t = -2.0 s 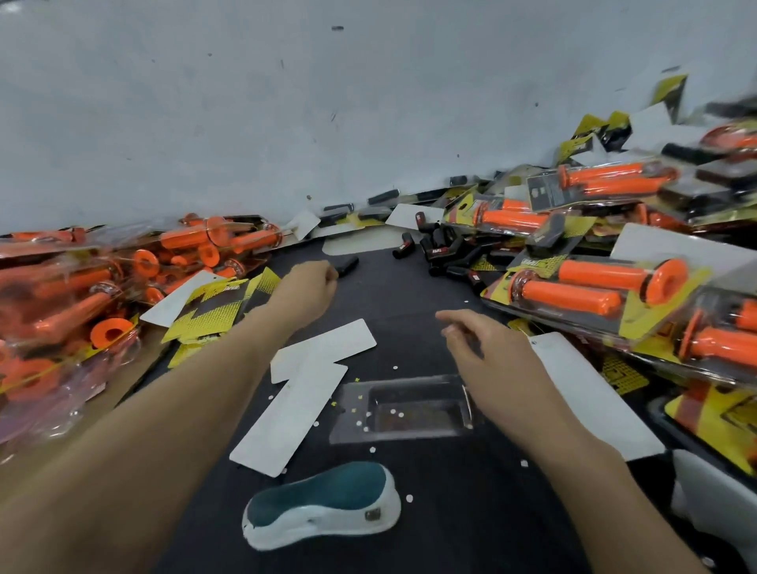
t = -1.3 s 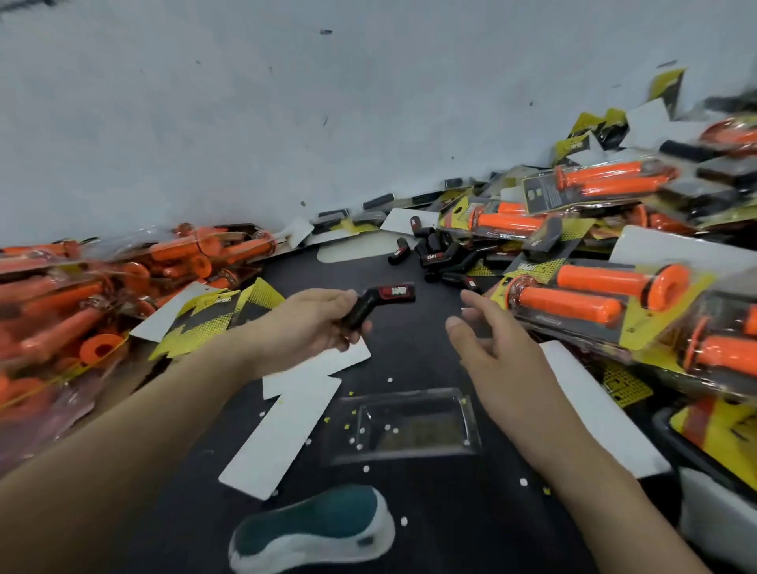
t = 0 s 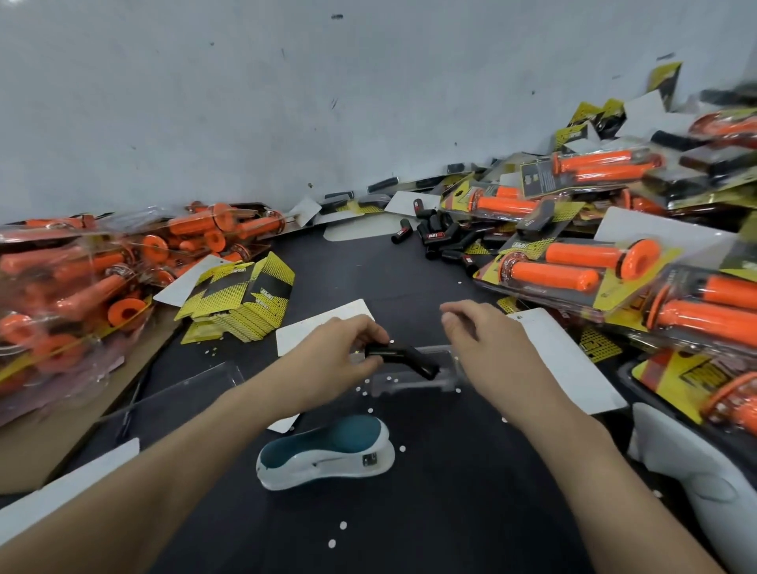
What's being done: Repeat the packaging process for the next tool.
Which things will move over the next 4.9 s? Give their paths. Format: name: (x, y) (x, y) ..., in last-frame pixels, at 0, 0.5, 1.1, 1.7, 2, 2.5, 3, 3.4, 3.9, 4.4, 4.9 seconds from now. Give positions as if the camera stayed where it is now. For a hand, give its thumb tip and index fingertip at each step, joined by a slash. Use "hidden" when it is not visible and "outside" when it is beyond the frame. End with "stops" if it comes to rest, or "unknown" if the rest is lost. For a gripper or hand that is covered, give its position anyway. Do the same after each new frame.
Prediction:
black angled spark plug cap: (405, 357) (404, 388) (404, 388) (404, 388) (404, 388) (404, 388) (404, 388) (404, 388) hidden hidden hidden
clear plastic blister shell: (414, 372) (411, 372) (407, 376) (406, 380) (406, 380) (395, 377) (393, 374) (394, 374) (393, 352) (392, 325) (390, 293)
yellow and black backing card with white back: (284, 423) (284, 423) (284, 360) (350, 324) (352, 312) (307, 380) (315, 372) (324, 376) (361, 378) (392, 375) (383, 323)
left hand: (380, 355)/(387, 341) (376, 347)/(379, 350) (281, 334)/(281, 356) (336, 308)/(363, 313) (350, 292)/(383, 309) (299, 399)/(311, 380) (307, 393)/(311, 377) (318, 399)/(329, 375) (307, 353)/(317, 341) (338, 372)/(342, 363) (331, 329)/(326, 326)
right hand: (447, 308)/(437, 300) (458, 353)/(443, 336) (463, 340)/(452, 325) (402, 296)/(389, 288) (411, 282)/(400, 268) (420, 362)/(413, 338) (419, 362)/(413, 336) (416, 363)/(411, 338) (420, 361)/(408, 333) (447, 352)/(418, 308) (468, 282)/(444, 296)

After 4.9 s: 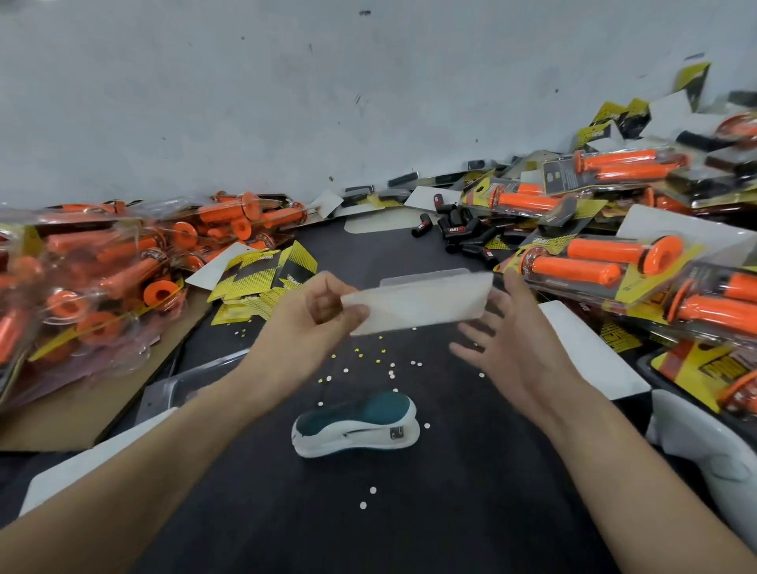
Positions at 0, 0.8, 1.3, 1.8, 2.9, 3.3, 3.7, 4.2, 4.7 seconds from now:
black angled spark plug cap: hidden (501, 435) (463, 437) (465, 434) hidden hidden (456, 457) (560, 368) (539, 351)
clear plastic blister shell: (423, 277) (478, 407) (451, 414) (451, 413) (493, 416) (493, 416) (442, 428) (502, 346) (476, 311)
yellow and black backing card with white back: (419, 303) (475, 421) (446, 428) (448, 427) (437, 443) (437, 443) (425, 436) (482, 347) (463, 312)
teal and white hole punch: (356, 424) (363, 421) (376, 419) (375, 421) (322, 431) (375, 417) (368, 419) (369, 426) (369, 426)
left hand: (364, 310)/(359, 307) (403, 324)/(414, 363) (407, 341)/(408, 376) (399, 353)/(404, 371) unknown
right hand: (494, 271)/(469, 285) (504, 374)/(503, 346) (472, 387)/(477, 355) (470, 388)/(481, 359) (328, 363)/(335, 381) (375, 320)/(361, 309) (433, 429)/(444, 380) (476, 359)/(490, 298) (529, 278)/(539, 258)

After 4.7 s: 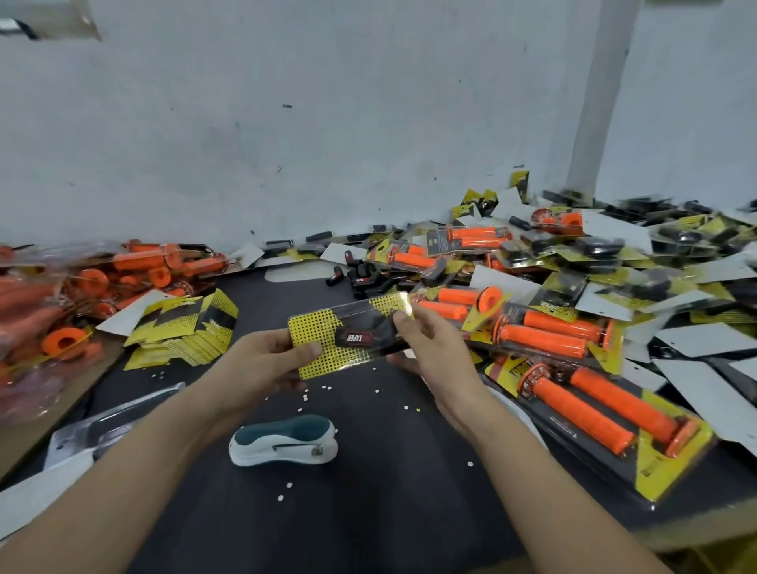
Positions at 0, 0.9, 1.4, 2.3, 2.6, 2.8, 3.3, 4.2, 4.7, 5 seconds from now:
black angled spark plug cap: (364, 336) (578, 222) hidden hidden hidden hidden hidden hidden hidden hidden
clear plastic blister shell: (357, 333) (576, 224) hidden hidden hidden hidden hidden hidden hidden hidden
yellow and black backing card with white back: (351, 335) (574, 226) hidden hidden hidden hidden hidden hidden hidden hidden
clear plastic blister shell: (116, 426) hidden hidden (123, 425) (140, 413) (164, 371) (330, 362) (343, 377) (345, 376) (339, 380)
left hand: (320, 349)/(328, 351) (549, 225)/(538, 240) (451, 279)/(467, 291) (58, 471)/(63, 436) (85, 443)/(94, 430) (143, 390)/(149, 383) (278, 366)/(279, 368) (276, 369)/(289, 353) (282, 343)/(282, 339) (335, 341)/(337, 341)
right hand: (393, 312)/(405, 300) (596, 262)/(587, 267) (458, 268)/(457, 250) (231, 359)/(234, 330) (279, 350)/(280, 324) (310, 339)/(313, 317) (367, 350)/(364, 355) (383, 361)/(379, 365) (396, 344)/(390, 352) (395, 361)/(393, 344)

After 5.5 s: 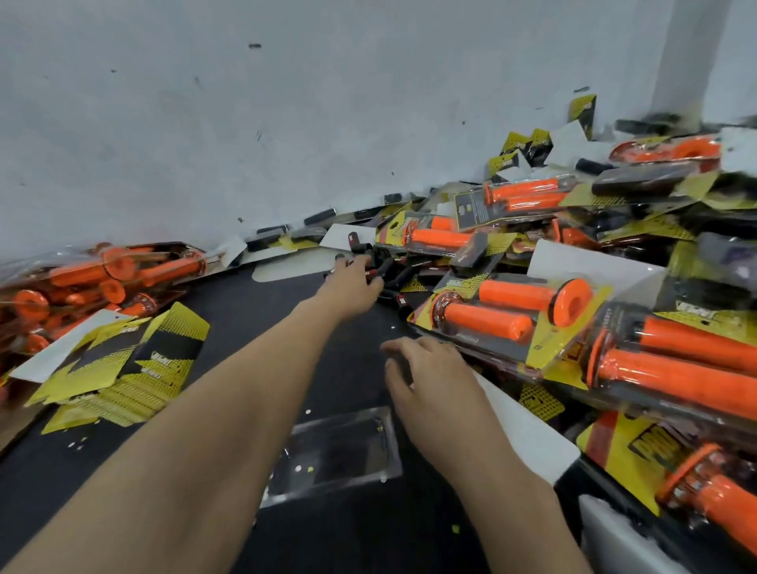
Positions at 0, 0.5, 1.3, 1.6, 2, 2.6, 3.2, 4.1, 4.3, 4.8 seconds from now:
black angled spark plug cap: hidden hidden (266, 385) (229, 429) (259, 400) (260, 405) (317, 419) (326, 470) stops
yellow and black backing card with white back: (152, 462) (152, 462) (152, 462) (152, 462) (152, 462) (152, 462) (152, 462) (152, 462) (152, 462) (190, 399)
left hand: (380, 279)/(368, 258) (394, 281)/(380, 275) (266, 350)/(288, 371) (198, 435)/(232, 384) (229, 445)/(227, 388) (240, 424)/(227, 390) (296, 426)/(298, 396) (251, 419)/(263, 419) (249, 372)/(253, 367) (217, 368)/(204, 385)
right hand: (387, 354)/(377, 333) (406, 340)/(389, 325) (283, 373)/(294, 333) (272, 400)/(260, 386) (295, 395)/(284, 355) (310, 382)/(295, 347) (344, 366)/(337, 377) (395, 423)/(378, 390) (401, 425)/(382, 389) (391, 401)/(385, 376)

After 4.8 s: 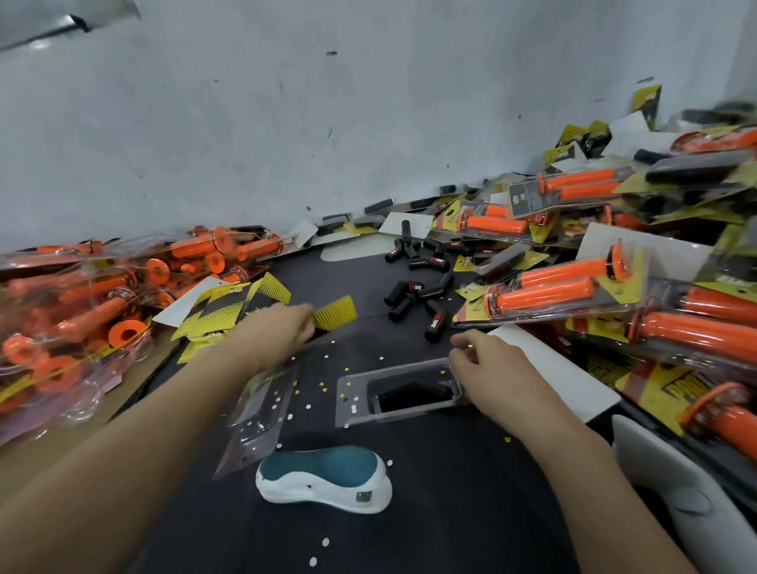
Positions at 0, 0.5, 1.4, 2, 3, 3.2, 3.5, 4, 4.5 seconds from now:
teal and white hole punch: (324, 478) (324, 478) (324, 478) (324, 478) (324, 478) (324, 478) (324, 478) (341, 483) (327, 464)
clear plastic blister shell: (399, 392) (397, 397) (370, 397) (381, 391) (389, 334) (390, 319) (396, 400) (476, 488) (409, 487)
black angled spark plug cap: (412, 393) (412, 393) (412, 393) (412, 393) (414, 388) (415, 386) (416, 384) (491, 452) (427, 448)
yellow and black backing card with white back: (317, 321) (331, 337) (293, 399) (313, 399) (385, 389) (375, 351) (398, 409) (482, 494) (412, 487)
left hand: (312, 317)/(302, 331) (335, 301)/(352, 328) (295, 414)/(316, 398) (313, 428)/(333, 391) (345, 391)/(346, 398) (327, 357)/(324, 366) (325, 411)/(341, 402) (365, 427)/(329, 470) (348, 378)/(352, 424)
right hand: (455, 344)/(448, 329) (389, 309)/(386, 316) (380, 377)/(373, 355) (382, 375)/(374, 353) (423, 373)/(435, 324) (433, 313)/(443, 306) (447, 359)/(428, 362) (520, 428)/(503, 449) (452, 428)/(458, 404)

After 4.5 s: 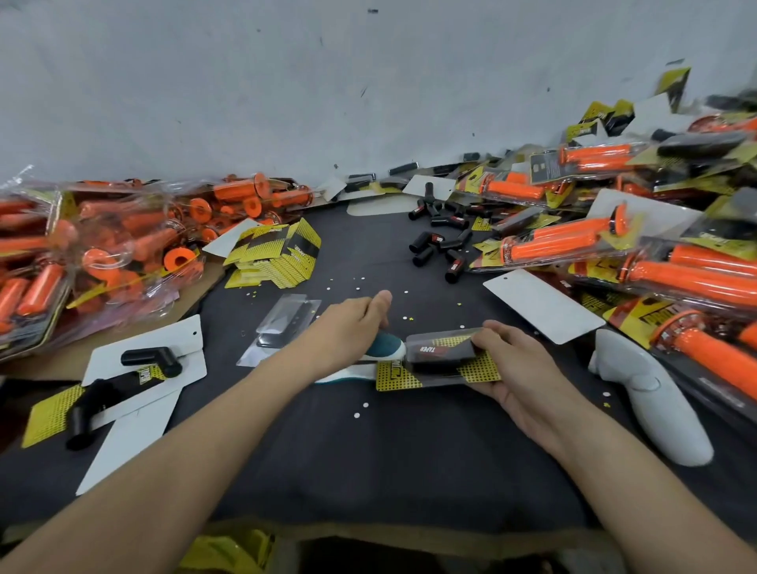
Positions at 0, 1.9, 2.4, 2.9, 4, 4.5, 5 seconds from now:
teal and white hole punch: (364, 357) (379, 365) (362, 373) (374, 359) stops
clear plastic blister shell: (438, 357) (429, 361) (429, 361) (405, 372) (527, 236) hidden hidden
black angled spark plug cap: (445, 353) (440, 365) hidden hidden (506, 257) hidden hidden
yellow and black backing card with white back: (438, 365) (430, 374) (430, 374) (400, 376) (513, 247) hidden hidden
left hand: (388, 290)/(386, 331) (377, 335)/(380, 329) unknown
right hand: (469, 333)/(474, 321) (353, 274)/(348, 283) (328, 308)/(341, 337) (407, 332)/(416, 306) (561, 219)/(583, 197) unknown

